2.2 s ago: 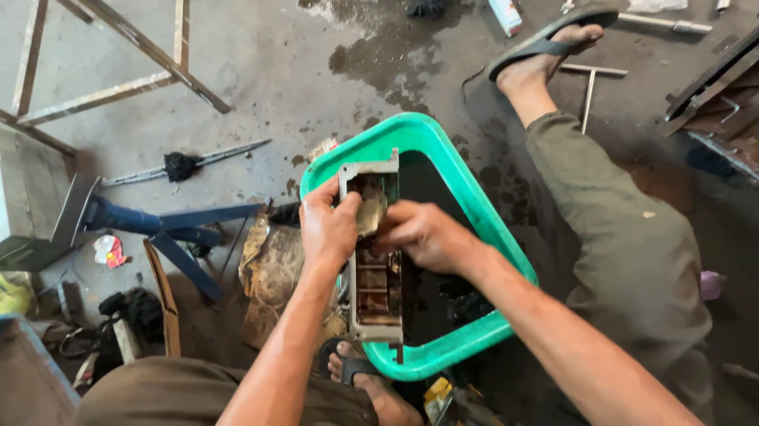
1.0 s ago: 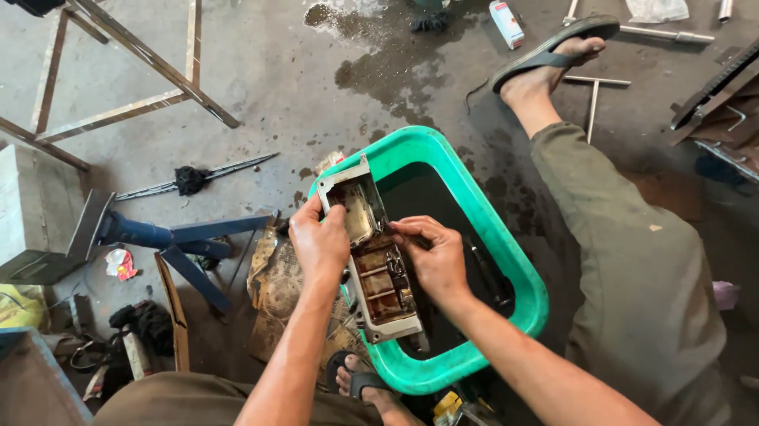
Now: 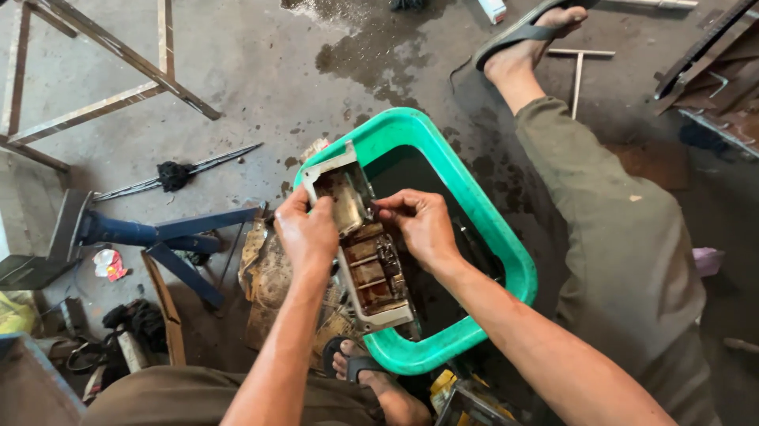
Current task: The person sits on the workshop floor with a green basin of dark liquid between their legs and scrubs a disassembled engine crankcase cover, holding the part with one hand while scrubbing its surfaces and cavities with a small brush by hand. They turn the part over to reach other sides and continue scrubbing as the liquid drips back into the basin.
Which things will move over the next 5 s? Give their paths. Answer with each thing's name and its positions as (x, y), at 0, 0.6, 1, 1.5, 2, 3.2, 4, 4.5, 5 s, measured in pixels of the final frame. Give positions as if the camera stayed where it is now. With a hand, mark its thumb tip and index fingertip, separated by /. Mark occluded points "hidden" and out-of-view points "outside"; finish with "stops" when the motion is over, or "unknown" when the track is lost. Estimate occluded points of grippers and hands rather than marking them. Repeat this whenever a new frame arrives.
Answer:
small purple scrubbing pad: (375, 209) hidden hidden hidden (366, 253) (378, 246) hidden hidden hidden
left hand: (326, 198)/(328, 181) (333, 186)/(333, 167) (336, 187)/(342, 175) (339, 187)/(342, 172) (337, 186)/(340, 169) (345, 184)/(347, 166) (340, 183)/(342, 169) (343, 186)/(346, 169) (345, 187)/(348, 171)
right hand: (384, 219)/(377, 211) (392, 229)/(378, 224) (384, 268)/(362, 264) (386, 279)/(357, 256) (392, 271)/(353, 269) (379, 255)/(383, 241) (365, 289)/(348, 275) (374, 299)/(355, 291) (392, 298)/(368, 294)

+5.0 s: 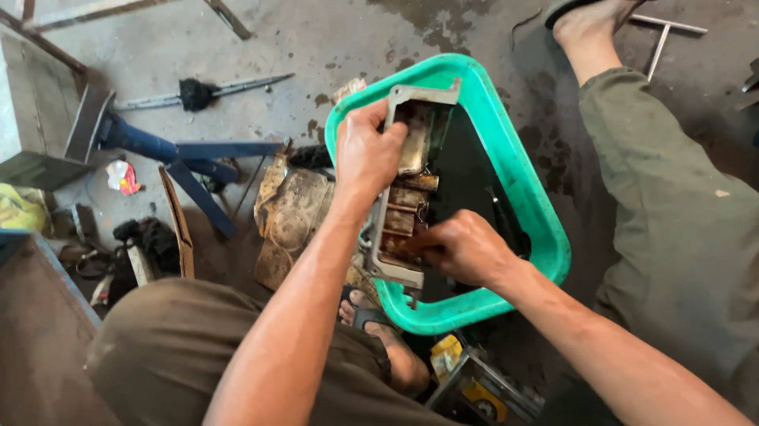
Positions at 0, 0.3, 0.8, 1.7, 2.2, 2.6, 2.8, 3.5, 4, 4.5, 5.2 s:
left hand: (398, 124)/(402, 106) (399, 124)/(401, 106) (405, 119)/(407, 98) (397, 135)/(406, 109) (396, 142)/(402, 111) (397, 140)/(404, 115) (391, 141)/(400, 120) (399, 140)/(404, 108) (398, 139)/(406, 109) (391, 138)/(400, 113) (401, 140)/(405, 110)
right hand: (426, 255)/(401, 248) (435, 250)/(408, 245) (416, 256)/(401, 248) (413, 260)/(394, 253) (417, 267)/(390, 257) (422, 262)/(389, 257) (429, 271)/(389, 257) (438, 266)/(405, 267) (417, 259)/(390, 250) (427, 262)/(396, 254) (408, 261)/(383, 261)

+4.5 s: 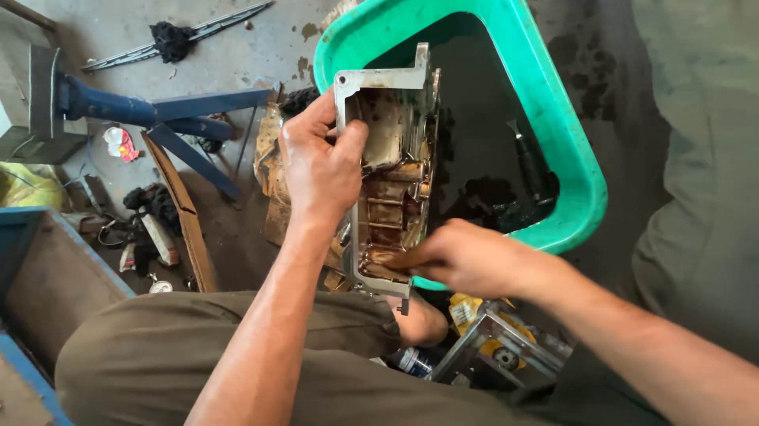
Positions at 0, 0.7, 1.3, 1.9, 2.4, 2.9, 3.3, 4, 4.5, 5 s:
oily metal engine crankcase: (393, 181) (398, 185) (389, 192) (391, 179) (378, 197) (379, 178) (375, 168) (397, 190) (399, 199) (402, 196)
small purple scrubbing pad: hidden (378, 275) hidden hidden hidden hidden hidden (391, 155) (400, 159) (405, 177)
left hand: (356, 125)/(366, 86) (368, 129)/(371, 83) (353, 133)/(364, 102) (370, 75)/(374, 84) (376, 47)/(390, 73) (364, 23)/(369, 63) (343, 17)/(354, 47) (344, 76)/(360, 89) (348, 80)/(368, 94) (352, 76)/(371, 94)
right hand: (421, 268)/(383, 261) (396, 273)/(367, 272) (410, 259)/(380, 253) (389, 255)/(350, 239) (436, 122)/(385, 87) (435, 120)/(405, 95) (445, 73)/(400, 58) (415, 160)/(378, 143) (428, 163)/(394, 143) (412, 176)/(395, 163)

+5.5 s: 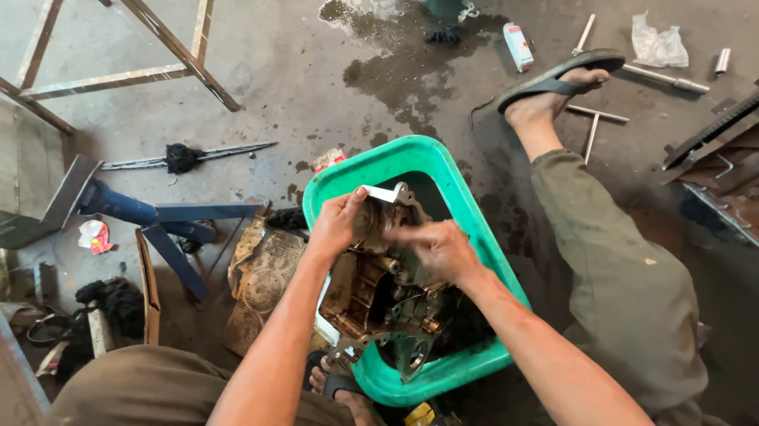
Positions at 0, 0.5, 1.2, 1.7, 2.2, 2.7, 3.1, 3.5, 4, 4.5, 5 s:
small purple scrubbing pad: (398, 234) (406, 212) (404, 218) (404, 216) (410, 216) hidden hidden hidden hidden hidden (384, 236)
left hand: (361, 189)/(367, 201) (362, 192)/(368, 206) (362, 196)/(368, 208) (363, 197)/(368, 208) (360, 198)/(363, 211) (356, 196)/(358, 214) (359, 194)/(363, 209) (374, 192)/(377, 210) (380, 193)/(381, 207) (382, 189)/(379, 210) (381, 192)/(394, 204)
right hand: (401, 239)/(380, 231) (422, 225)/(390, 208) (417, 238)/(387, 225) (419, 228)/(387, 215) (417, 241)/(393, 228) (416, 254)/(391, 238) (408, 250)/(386, 235) (398, 257)/(384, 252) (400, 236)/(395, 234) (387, 247)/(389, 251) (383, 234)/(369, 233)

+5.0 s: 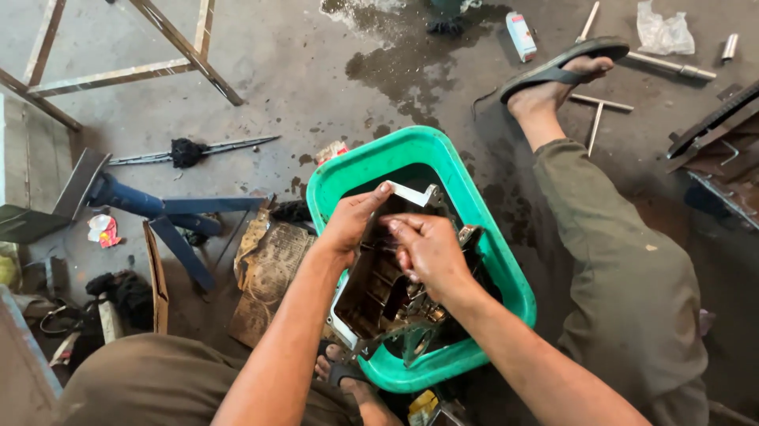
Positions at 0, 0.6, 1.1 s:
small purple scrubbing pad: (389, 230) (419, 234) (446, 238)
right hand: (388, 227)/(374, 227) (411, 231)/(404, 214) (450, 241)/(449, 230)

